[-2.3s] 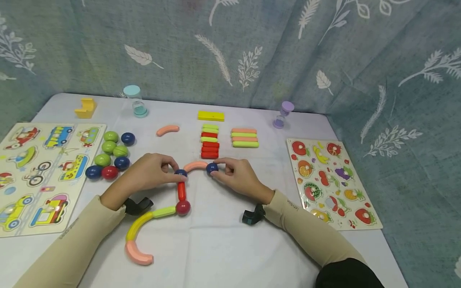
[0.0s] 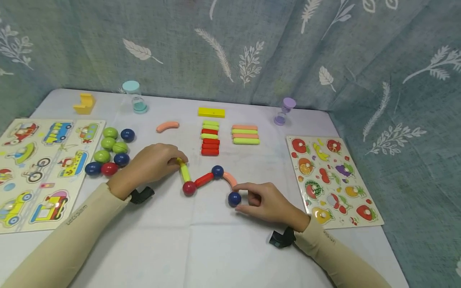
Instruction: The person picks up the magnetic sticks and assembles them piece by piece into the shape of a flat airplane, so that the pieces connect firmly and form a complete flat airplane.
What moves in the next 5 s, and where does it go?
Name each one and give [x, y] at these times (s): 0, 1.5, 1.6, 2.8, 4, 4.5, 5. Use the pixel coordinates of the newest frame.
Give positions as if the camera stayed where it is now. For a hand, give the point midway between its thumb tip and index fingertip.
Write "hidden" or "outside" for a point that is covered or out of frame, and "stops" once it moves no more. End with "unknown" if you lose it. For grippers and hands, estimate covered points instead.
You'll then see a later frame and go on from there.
long lime green magnetic stick: [246, 141] [246, 141] [246, 141] [228, 150] [200, 212] [204, 214] [205, 213]
left hand: [175, 166] [228, 141] [234, 141] [209, 154] [183, 214] [187, 219] [187, 217]
right hand: [227, 200] [222, 212] stops

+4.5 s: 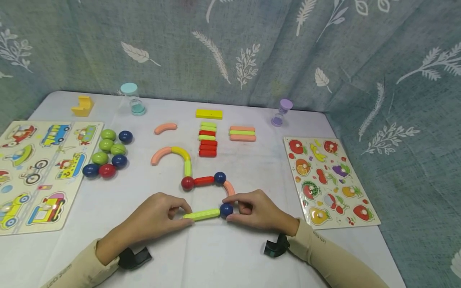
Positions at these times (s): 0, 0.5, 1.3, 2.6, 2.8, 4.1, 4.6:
red magnetic ball: [107, 171] [107, 171] [107, 169] [156, 200] [169, 212] [179, 216] [180, 216]
left hand: [184, 219] [184, 218] [101, 174] [146, 200] [160, 213] [169, 217] [169, 211]

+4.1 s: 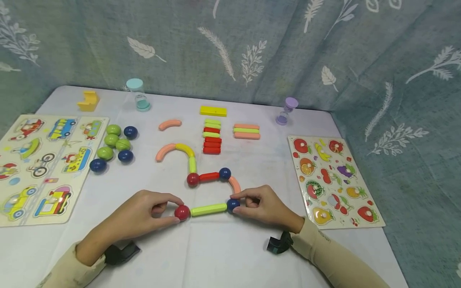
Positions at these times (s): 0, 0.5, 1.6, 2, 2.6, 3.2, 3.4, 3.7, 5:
short red magnetic stick: [212, 151] [212, 151] [212, 151] [212, 151] [213, 151] [203, 145] [197, 160] [191, 187] [181, 185]
left hand: [173, 214] [172, 208] [187, 179] [189, 152] [200, 152] [190, 148] [184, 162] [177, 191] [169, 189]

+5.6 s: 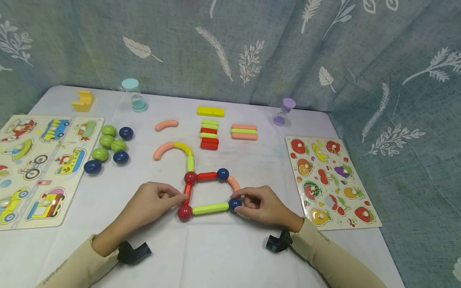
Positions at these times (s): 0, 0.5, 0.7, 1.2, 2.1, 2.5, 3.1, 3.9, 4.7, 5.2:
short red magnetic stick: [210, 146] [210, 146] [210, 146] [210, 146] [210, 146] [210, 146] [210, 146] [218, 152] [153, 164] [159, 165]
left hand: [176, 199] [178, 198] [178, 198] [179, 196] [152, 158] [155, 155] [190, 145] [205, 156] [143, 169] [148, 174]

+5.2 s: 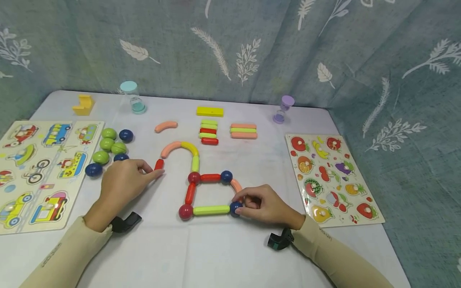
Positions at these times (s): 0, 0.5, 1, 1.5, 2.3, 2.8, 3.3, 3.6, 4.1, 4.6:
dark blue magnetic ball: [94, 170] [94, 170] [94, 170] [94, 170] [93, 169] [92, 168] [94, 172] [116, 179] [147, 183] [157, 179]
left hand: [148, 175] [152, 172] [153, 168] [153, 169] [124, 166] [83, 167] [88, 174] [108, 182] [139, 185] [149, 182]
right hand: [228, 206] [227, 207] [227, 207] [227, 207] [212, 186] [159, 155] [153, 160] stops

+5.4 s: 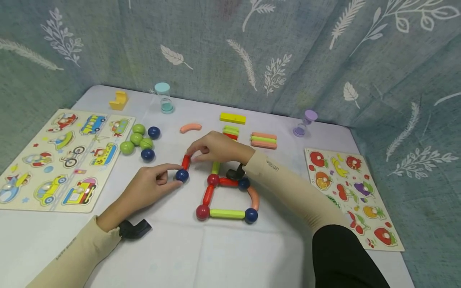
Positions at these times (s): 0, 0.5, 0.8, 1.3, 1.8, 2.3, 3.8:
left hand: [174, 176] [175, 175] [174, 174] [177, 173] [177, 174] [181, 169] [215, 145]
right hand: [183, 159] [185, 177] [194, 187] [206, 181] [209, 182] [211, 181] [213, 183]

